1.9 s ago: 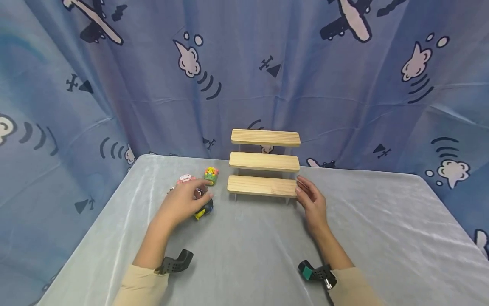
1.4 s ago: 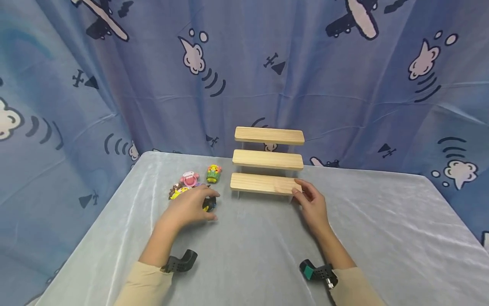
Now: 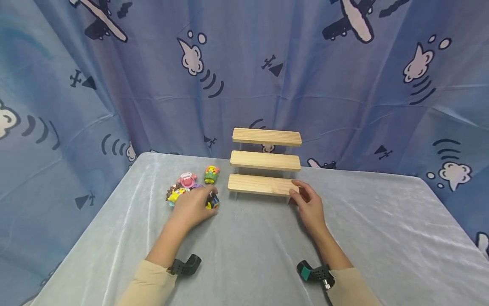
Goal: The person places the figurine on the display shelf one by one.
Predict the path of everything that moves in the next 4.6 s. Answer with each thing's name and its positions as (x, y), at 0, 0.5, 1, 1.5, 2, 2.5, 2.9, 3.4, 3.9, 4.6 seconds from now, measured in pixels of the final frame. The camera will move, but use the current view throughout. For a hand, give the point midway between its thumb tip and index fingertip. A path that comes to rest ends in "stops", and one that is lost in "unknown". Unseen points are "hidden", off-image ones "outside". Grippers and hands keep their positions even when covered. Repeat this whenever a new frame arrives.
yellow Pikachu figurine with black and blue hood: (212, 201) (210, 196) (216, 187) (225, 178) (253, 168) (266, 168) (275, 175) (280, 181) stops
left hand: (225, 202) (226, 195) (231, 183) (238, 174) (266, 166) (280, 166) (290, 173) (293, 180) (293, 183) (294, 184)

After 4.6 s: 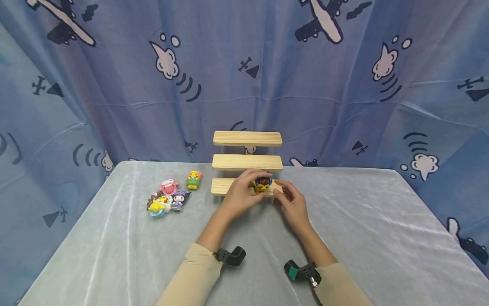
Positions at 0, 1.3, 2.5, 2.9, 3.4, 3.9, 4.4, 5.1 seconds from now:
left hand: (276, 184) (275, 179) (275, 175) (271, 172) (245, 159) (215, 154) (211, 162) (211, 169)

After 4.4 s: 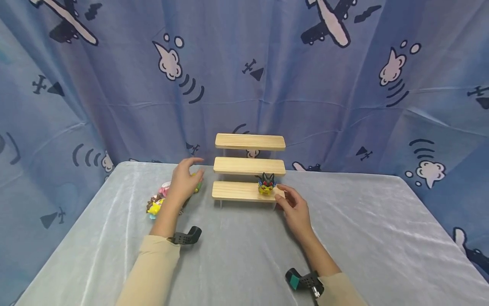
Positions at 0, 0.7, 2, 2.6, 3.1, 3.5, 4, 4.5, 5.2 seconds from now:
yellow and green figurine with pink hat: (198, 186) (197, 180) (198, 179) (195, 172) (196, 167) (201, 163) (212, 163) (229, 174) (238, 181)
left hand: (212, 165) (212, 172) (212, 176) (210, 170) (212, 166) (219, 161) (231, 163) (248, 175) (257, 182)

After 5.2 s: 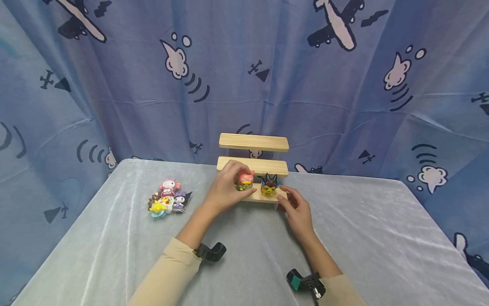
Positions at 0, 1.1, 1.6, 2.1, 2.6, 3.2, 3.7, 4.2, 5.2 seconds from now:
left hand: (260, 182) (260, 183) (257, 180) (257, 179) (262, 182) (261, 181) (263, 182) (261, 182) (248, 169)

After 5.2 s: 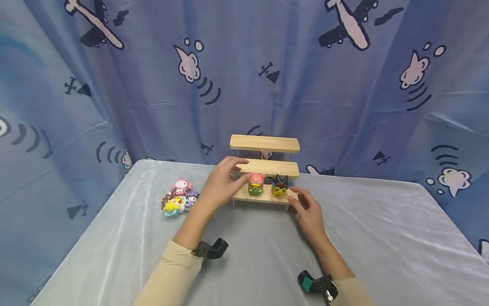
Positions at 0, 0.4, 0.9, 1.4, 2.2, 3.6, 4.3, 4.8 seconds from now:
pink and white My Melody figurine: (182, 188) (182, 188) (182, 188) (182, 188) (181, 186) (185, 181) (191, 176) (197, 173)
left hand: (258, 170) (233, 170) (198, 166) (190, 173) (195, 182) (198, 178) (204, 173) (212, 170)

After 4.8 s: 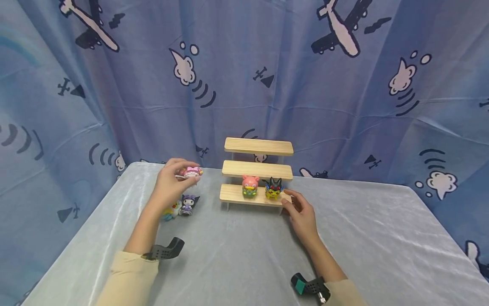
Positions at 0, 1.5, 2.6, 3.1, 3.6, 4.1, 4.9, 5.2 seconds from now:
pink and white My Melody figurine: (192, 173) (258, 147) (276, 156) (279, 162) (279, 166) (279, 166) (275, 164) (276, 164)
left hand: (207, 172) (272, 145) (289, 156) (292, 162) (293, 169) (291, 167) (288, 166) (287, 166)

